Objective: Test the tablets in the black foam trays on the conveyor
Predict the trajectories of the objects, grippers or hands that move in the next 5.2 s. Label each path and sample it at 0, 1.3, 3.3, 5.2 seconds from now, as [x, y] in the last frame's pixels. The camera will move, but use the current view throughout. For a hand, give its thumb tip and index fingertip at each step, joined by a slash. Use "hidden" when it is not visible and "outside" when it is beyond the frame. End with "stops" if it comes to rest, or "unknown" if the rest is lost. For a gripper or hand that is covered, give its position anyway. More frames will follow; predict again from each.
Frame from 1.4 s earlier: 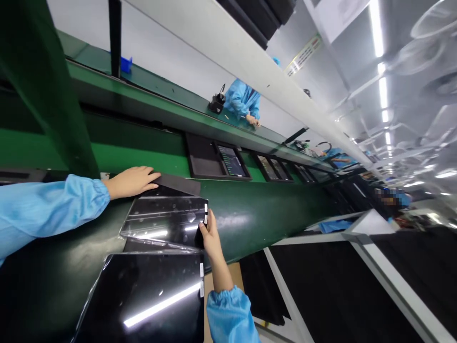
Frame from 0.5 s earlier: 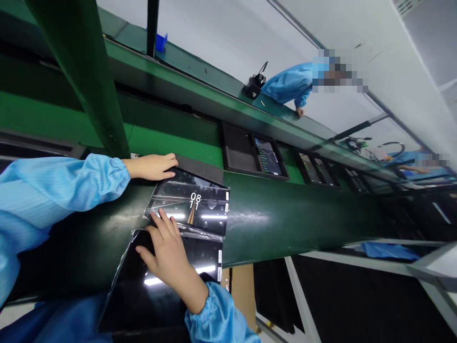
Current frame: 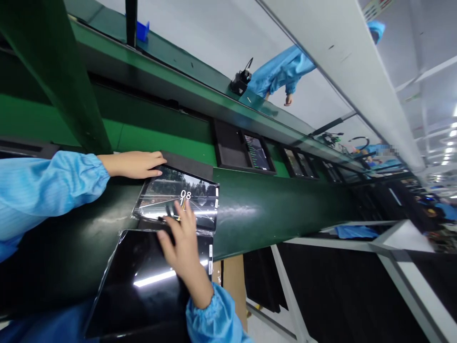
black tablet in film: [154, 281] [158, 278] [169, 263] [159, 273]
left hand: [163, 172]/[166, 165] [139, 231]/[134, 230] unknown
right hand: [159, 235]/[162, 217] [207, 259]/[215, 238] [236, 253]/[225, 246] [212, 211]/[218, 198]

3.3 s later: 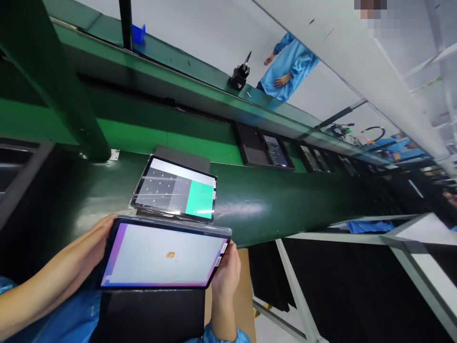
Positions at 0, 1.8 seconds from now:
black tablet in film: [167, 254] [157, 263]
right hand: [232, 243]/[222, 236] [208, 203]/[215, 191]

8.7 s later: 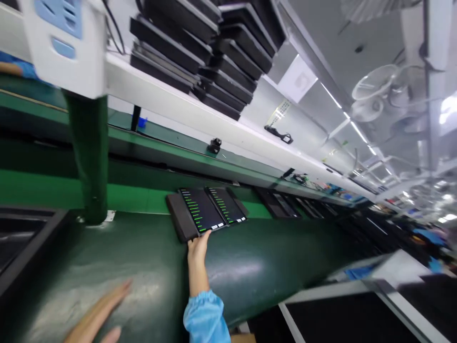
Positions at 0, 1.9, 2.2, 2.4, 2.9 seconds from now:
black foam tray: [206, 212] hidden [217, 207] stops
black tablet in film: [226, 205] hidden [232, 214] stops
black foam tray: [21, 246] [37, 259] [57, 320] outside [163, 330]
black tablet in film: hidden outside outside [22, 340] [154, 272]

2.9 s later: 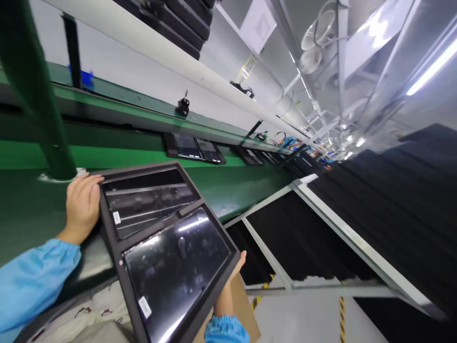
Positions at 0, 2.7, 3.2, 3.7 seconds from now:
black foam tray: [164, 227] hidden [158, 216] [137, 227]
black tablet in film: [149, 198] hidden [143, 270] [138, 271]
black tablet in film: [177, 272] hidden [165, 190] [141, 195]

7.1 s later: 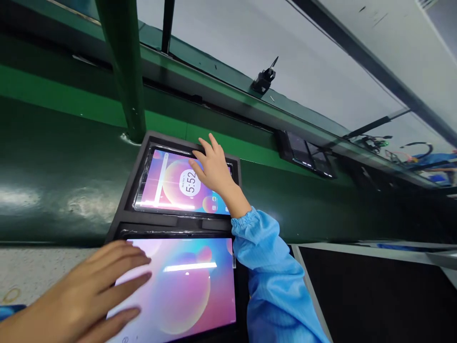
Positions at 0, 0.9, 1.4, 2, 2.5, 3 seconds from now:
black tablet in film: [184, 183] [194, 186] [200, 190] [201, 191] [189, 188] [187, 187]
left hand: [135, 301]/[151, 280] [150, 244]/[147, 239] [150, 287]/[150, 243] [156, 253]/[148, 245] [127, 264]/[150, 242] [121, 234]/[134, 210]
right hand: [190, 159]/[192, 157] [209, 158]/[210, 164] [206, 159]/[209, 166] [204, 158]/[209, 165] [209, 168]/[209, 151] [237, 239]/[257, 213]

